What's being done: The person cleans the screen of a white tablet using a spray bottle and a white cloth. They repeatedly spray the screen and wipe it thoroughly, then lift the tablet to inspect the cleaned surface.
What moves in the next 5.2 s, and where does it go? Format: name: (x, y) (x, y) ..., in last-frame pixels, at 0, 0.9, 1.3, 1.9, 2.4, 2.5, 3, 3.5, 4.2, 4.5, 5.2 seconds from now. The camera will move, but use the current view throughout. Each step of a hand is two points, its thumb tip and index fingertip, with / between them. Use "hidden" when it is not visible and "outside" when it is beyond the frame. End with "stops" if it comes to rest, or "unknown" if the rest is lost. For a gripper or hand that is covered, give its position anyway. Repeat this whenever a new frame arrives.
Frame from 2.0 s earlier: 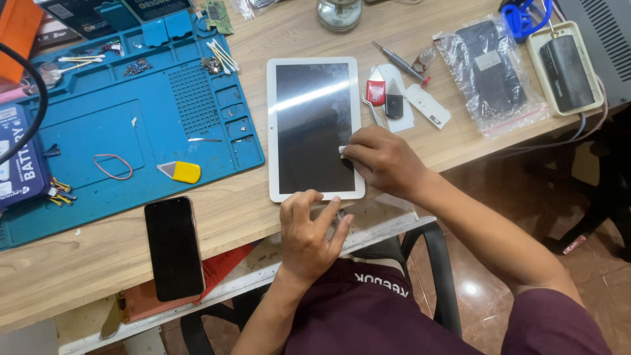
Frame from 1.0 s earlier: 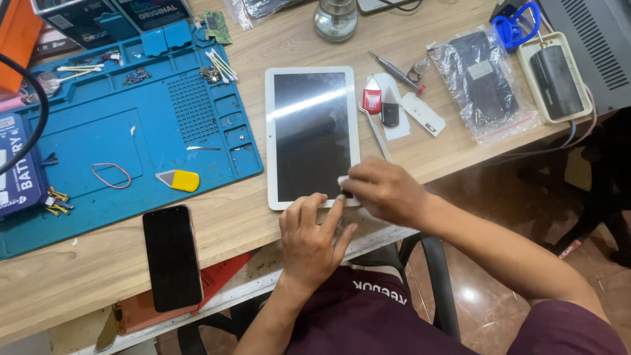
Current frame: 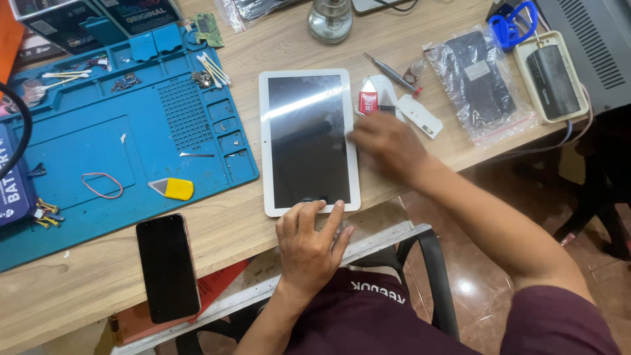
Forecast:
small white cloth wad: (348, 137) (342, 98) (343, 81) hidden hidden hidden hidden hidden hidden hidden hidden
right hand: (358, 137)/(354, 141) (354, 101)/(353, 105) (351, 82)/(350, 83) (363, 88)/(357, 99) (356, 93)/(355, 97) (364, 94)/(360, 101) (356, 94)/(356, 101) (359, 73)/(357, 83) (360, 66)/(359, 75) (362, 68)/(355, 77) (345, 68)/(343, 72)

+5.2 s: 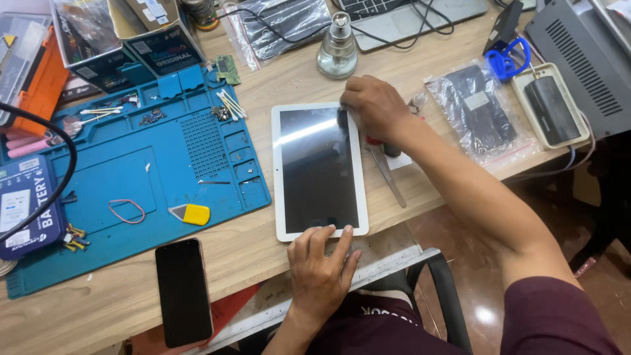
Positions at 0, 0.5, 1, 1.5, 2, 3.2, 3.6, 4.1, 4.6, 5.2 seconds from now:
left hand: (357, 249)/(349, 231) (357, 250)/(349, 231) (358, 250)/(348, 230) (347, 237)/(347, 228) (343, 234)/(348, 228) (339, 235)/(343, 228) (339, 237)/(345, 229) (344, 234)/(345, 227) stops
right hand: (352, 102)/(350, 106) (336, 110)/(335, 113) (335, 105)/(336, 107) (306, 102)/(313, 108) (296, 107)/(301, 112) (312, 100)/(316, 108) (297, 103)/(301, 108) (293, 102)/(297, 108) (360, 124)/(351, 126) (361, 104)/(363, 110)

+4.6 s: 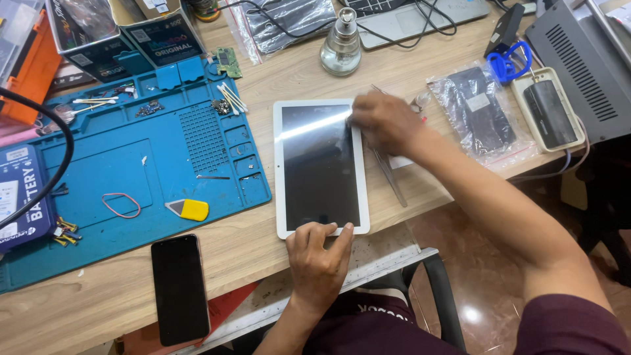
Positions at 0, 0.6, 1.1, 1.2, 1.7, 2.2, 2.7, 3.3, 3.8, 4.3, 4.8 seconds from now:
small white cloth wad: (349, 121) (352, 115) (354, 110) (355, 109) hidden hidden hidden hidden hidden (347, 123) (343, 146)
right hand: (363, 122)/(353, 124) (364, 102)/(366, 108) (363, 123)/(366, 127) (369, 107)/(370, 114) (362, 124)/(367, 128) (361, 124)/(367, 128) (362, 118)/(364, 123) (362, 114)/(364, 119) (378, 133)/(373, 140) (357, 121)/(360, 125) (359, 146)/(350, 148)

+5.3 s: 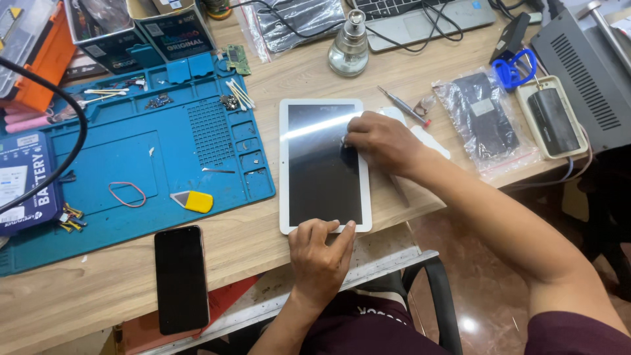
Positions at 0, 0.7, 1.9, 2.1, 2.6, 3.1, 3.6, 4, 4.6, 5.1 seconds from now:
small white cloth wad: (344, 141) hidden (352, 133) (339, 161) (338, 185) (320, 186) (330, 161) (317, 194) (294, 197) hidden
left hand: (352, 229)/(354, 224) (351, 228)/(352, 223) (352, 230)/(353, 225) (351, 229)/(352, 225) (351, 232)/(352, 227) (351, 233)/(352, 228) (350, 233)/(350, 228) (351, 236)/(352, 227) (320, 241)/(315, 234) (318, 242)/(314, 233)
right hand: (359, 140)/(353, 145) (352, 132)/(341, 135) (359, 132)/(357, 134) (353, 162)/(343, 164) (348, 184)/(344, 190) (328, 185)/(325, 191) (339, 163)/(336, 167) (327, 183)/(326, 187) (299, 198)/(298, 201) (317, 131)/(301, 132)

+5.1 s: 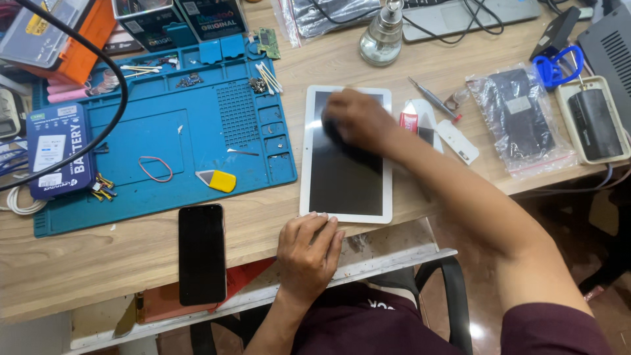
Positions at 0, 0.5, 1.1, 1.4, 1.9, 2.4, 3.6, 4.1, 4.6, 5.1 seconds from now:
small white cloth wad: hidden hidden (416, 27) (419, 4) outside outside (364, 150) (361, 167) (346, 180) (370, 139)
right hand: (345, 120)/(329, 119) (375, 134)/(357, 130) (419, 14)/(415, 1) outside outside outside (373, 153)/(369, 149) (368, 170)/(367, 173) (355, 187)/(347, 188) (376, 137)/(373, 142)

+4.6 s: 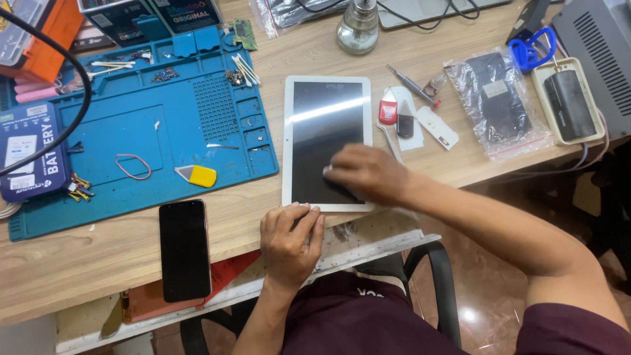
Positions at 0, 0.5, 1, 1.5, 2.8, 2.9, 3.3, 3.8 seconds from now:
small white cloth wad: (327, 171) (350, 128) (356, 161) (351, 198) (354, 175) (352, 177) (358, 165) (356, 170)
right hand: (337, 177)/(329, 178) (356, 126)/(353, 131) (363, 163)/(361, 169) (357, 203)/(356, 205) (359, 174)/(360, 185) (359, 174)/(358, 184) (366, 167)/(363, 169) (362, 173)/(360, 178)

